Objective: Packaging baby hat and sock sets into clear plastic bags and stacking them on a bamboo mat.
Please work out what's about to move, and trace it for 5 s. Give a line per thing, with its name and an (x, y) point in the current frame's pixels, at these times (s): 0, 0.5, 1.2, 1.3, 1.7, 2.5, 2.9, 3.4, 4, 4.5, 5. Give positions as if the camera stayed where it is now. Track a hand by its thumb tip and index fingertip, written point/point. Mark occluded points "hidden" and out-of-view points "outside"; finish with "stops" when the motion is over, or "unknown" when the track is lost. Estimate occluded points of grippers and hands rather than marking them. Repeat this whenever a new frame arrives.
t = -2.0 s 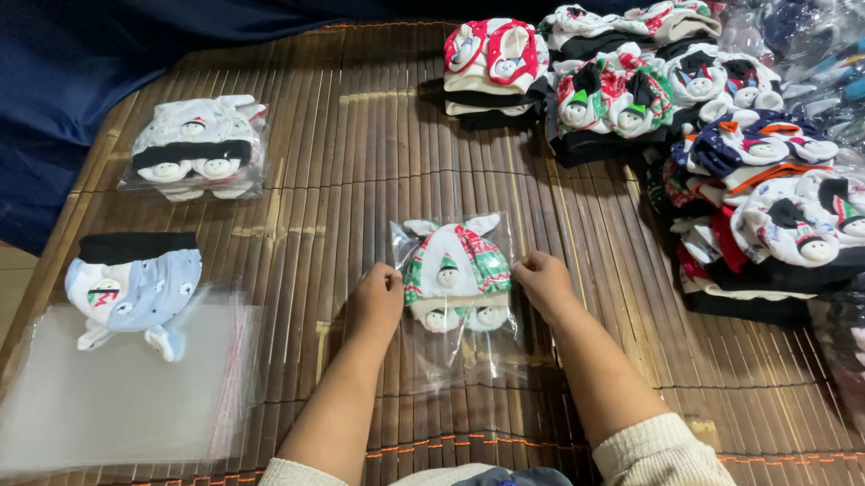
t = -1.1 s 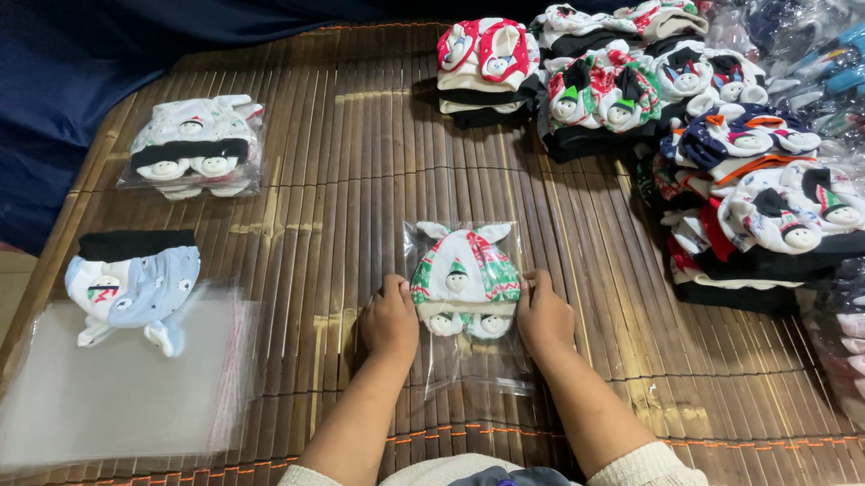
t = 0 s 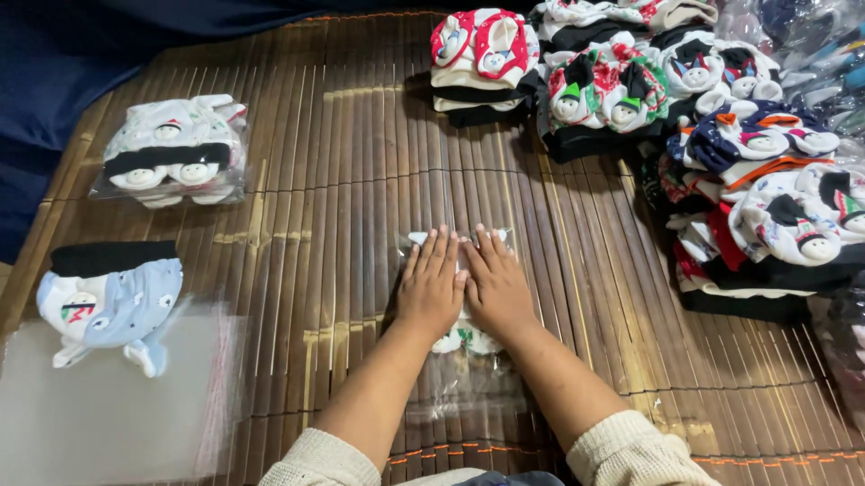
left hand: (464, 274)/(454, 235) (456, 271)/(451, 235) (455, 272)/(450, 237) (456, 271)/(445, 234) (436, 270)/(439, 242) (455, 298)/(442, 251) (452, 296)/(441, 251) (407, 295)/(393, 270) (405, 357)/(404, 358) stops
right hand: (471, 278)/(465, 242) (463, 272)/(461, 238) (464, 272)/(462, 239) (464, 271)/(465, 238) (491, 256)/(481, 235) (459, 295)/(461, 261) (459, 289)/(458, 261) (515, 291)/(524, 271) (541, 336)/(539, 341) (538, 350)/(536, 353) (544, 352)/(544, 352)

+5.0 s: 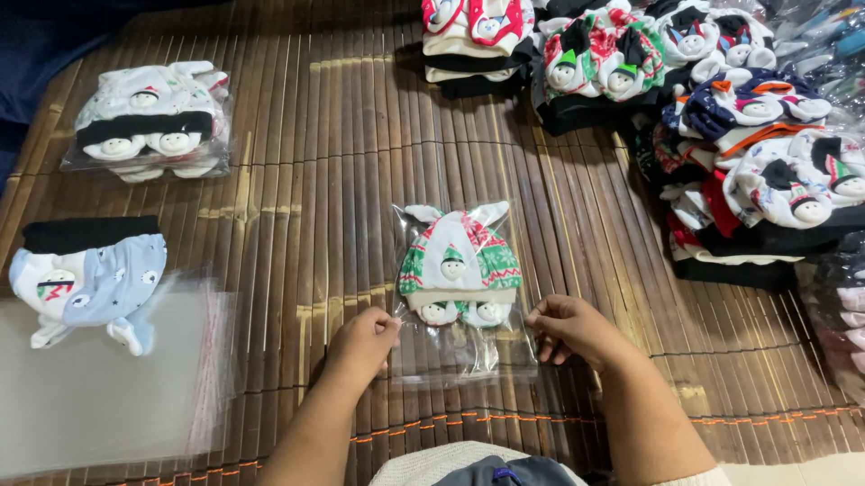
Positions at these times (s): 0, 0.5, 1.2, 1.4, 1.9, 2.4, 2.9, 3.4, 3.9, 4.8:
left hand: (393, 332)/(393, 331) (398, 334)/(398, 329) (388, 312)/(395, 312) (394, 312)/(401, 313) (397, 320)/(404, 314) (400, 329)/(404, 327) (405, 321)/(399, 325) (402, 303)/(393, 305) (400, 267)/(393, 268) (398, 267)/(389, 276)
right hand: (533, 322)/(533, 322) (529, 327)/(529, 323) (534, 306)/(534, 303) (541, 307)/(538, 304) (549, 318)/(548, 315) (540, 324)/(541, 317) (540, 308)/(544, 307) (537, 298)/(545, 300) (520, 258)/(525, 262) (524, 269)/(534, 271)

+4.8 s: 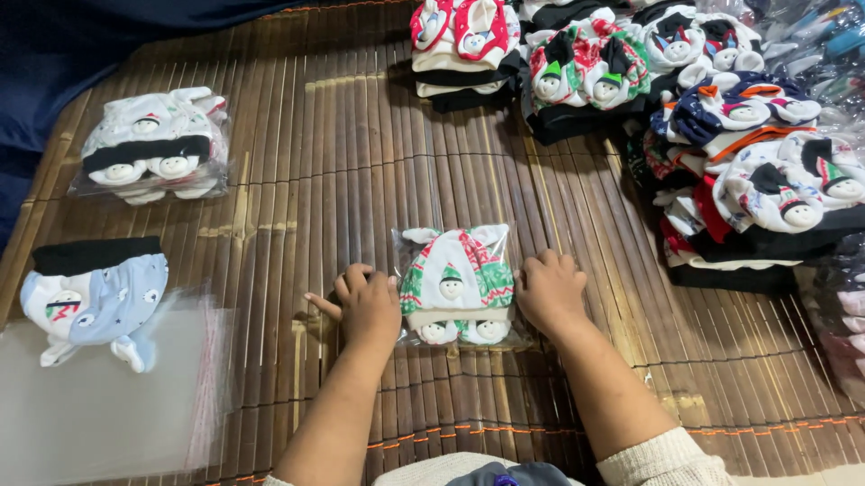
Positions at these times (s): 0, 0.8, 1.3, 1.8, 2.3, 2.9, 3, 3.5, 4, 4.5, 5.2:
left hand: (394, 279)/(386, 289) (405, 255)/(395, 234) (449, 261)/(439, 224) (447, 261)/(439, 227) (444, 262)/(439, 229) (444, 266)/(439, 234) (445, 265)/(437, 232) (429, 259)/(420, 227) (444, 267)/(444, 234) (415, 265)/(416, 239) (450, 290)/(444, 253)
right hand: (519, 277)/(529, 280) (496, 257)/(512, 230) (452, 268)/(456, 232) (448, 265)/(453, 234) (449, 268)/(453, 238) (452, 269)/(453, 243) (453, 268)/(453, 238) (471, 249)/(465, 226) (450, 269)/(448, 243) (487, 262)/(484, 239) (453, 293)/(449, 261)

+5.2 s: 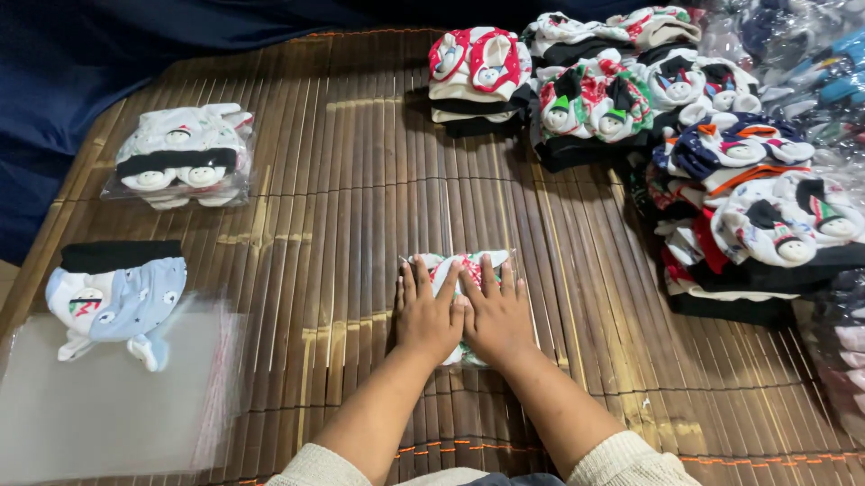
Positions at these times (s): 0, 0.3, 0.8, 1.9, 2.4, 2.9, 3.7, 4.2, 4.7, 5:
bagged green, red and white hat and sock set: (459, 308) (459, 307) (462, 312) (460, 325) (429, 315) (214, 146) (181, 136) (174, 138) (167, 119) (168, 116)
left hand: (462, 300)/(457, 264) (462, 299)/(454, 263) (376, 309)/(393, 284) (418, 353)/(419, 338) (393, 346)/(391, 316) (177, 192)/(145, 156) (108, 161)/(91, 125) (205, 210)/(209, 155) (196, 183)/(207, 153) (203, 181)/(208, 148)
right hand: (464, 303)/(461, 272) (465, 301)/(462, 271) (459, 388)/(447, 325) (474, 396)/(451, 348) (461, 397)/(451, 342) (464, 323)/(459, 292) stops

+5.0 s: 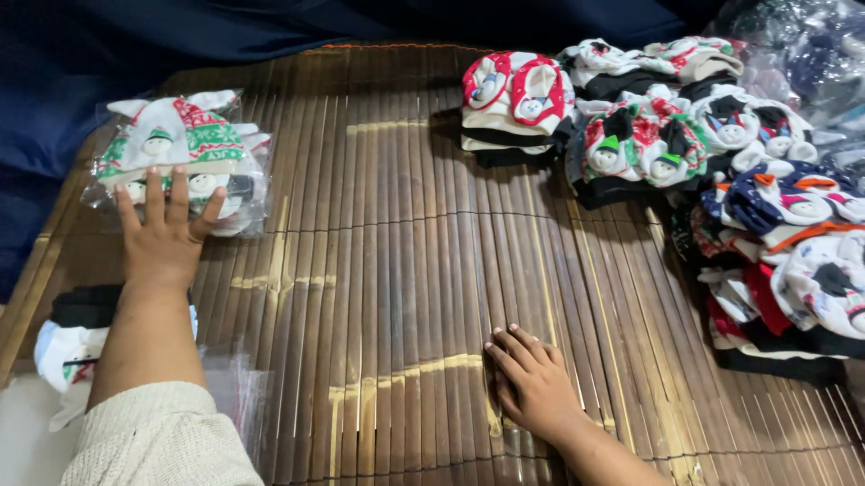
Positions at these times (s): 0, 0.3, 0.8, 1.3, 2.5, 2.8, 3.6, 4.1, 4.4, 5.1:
bagged green, red and white hat and sock set: (176, 151) (200, 150) stops
stack of black- and cream-brimmed baby hat sets: (515, 134) (515, 134) (515, 134) (515, 134) (503, 114) (506, 115) (519, 190) (549, 251) (583, 274) (649, 301)
red and white baby hat with ears: (518, 94) (518, 94) (518, 94) (518, 94) (509, 78) (513, 82) (525, 156) (549, 208) (583, 226) (640, 246)
red baby sock with snowman face: (485, 82) (485, 82) (485, 82) (485, 82) (492, 64) (494, 69) (505, 148) (525, 203) (562, 222) (616, 240)
red baby sock with snowman face: (537, 93) (537, 93) (537, 93) (537, 93) (532, 82) (536, 87) (548, 166) (577, 213) (618, 231) (676, 255)
left hand: (212, 218)/(221, 187) (199, 223)/(217, 192) (409, 269)/(382, 233) (430, 284)/(406, 250) (451, 289)/(434, 254) (453, 288)/(435, 255) (456, 293)/(437, 259) stops
right hand: (500, 379)/(492, 343) (484, 359)/(476, 328) (468, 336)/(460, 305) (487, 198)/(470, 161) (504, 123)/(484, 104) (505, 128)/(489, 109) (513, 203)/(498, 181) (543, 251)/(526, 246) (584, 267)/(561, 264) (640, 291)/(615, 285)

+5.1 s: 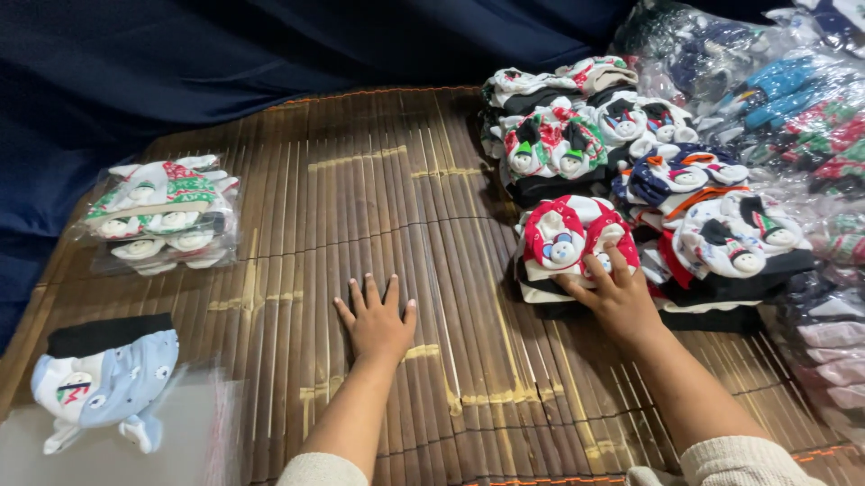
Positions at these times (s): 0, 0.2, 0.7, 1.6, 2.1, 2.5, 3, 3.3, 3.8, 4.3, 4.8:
red and white baby hat with ears: (577, 240) (578, 243) (571, 246) (559, 216) (429, 351) (431, 362) (426, 359) stops
red baby sock with snowman face: (556, 238) (553, 239) (545, 239) (533, 213) (405, 355) (407, 366) (400, 364) (404, 363) (352, 347) (337, 357) (335, 363)
red baby sock with snowman face: (610, 244) (611, 246) (601, 247) (581, 226) (455, 351) (457, 368) (452, 368) (451, 367) (451, 363) (451, 361) (458, 350)
left hand: (413, 305)/(392, 280) (411, 306)/(391, 281) (488, 253)/(480, 260) (528, 230)/(507, 223) (390, 374)/(378, 377) (395, 382)/(377, 346) (433, 380)/(418, 342) (430, 390)/(409, 340) (343, 365)/(329, 345) (351, 394)/(347, 354) (435, 400)/(429, 352)
right hand: (585, 283)/(562, 280) (581, 321)/(568, 280) (627, 251)/(634, 248) (589, 246)/(611, 244) (464, 362)/(476, 347) (479, 382)/(472, 341) (431, 411)/(442, 348) (443, 410)/(436, 340) (445, 397)/(437, 340) (443, 397)/(437, 340) (461, 360)/(450, 327)

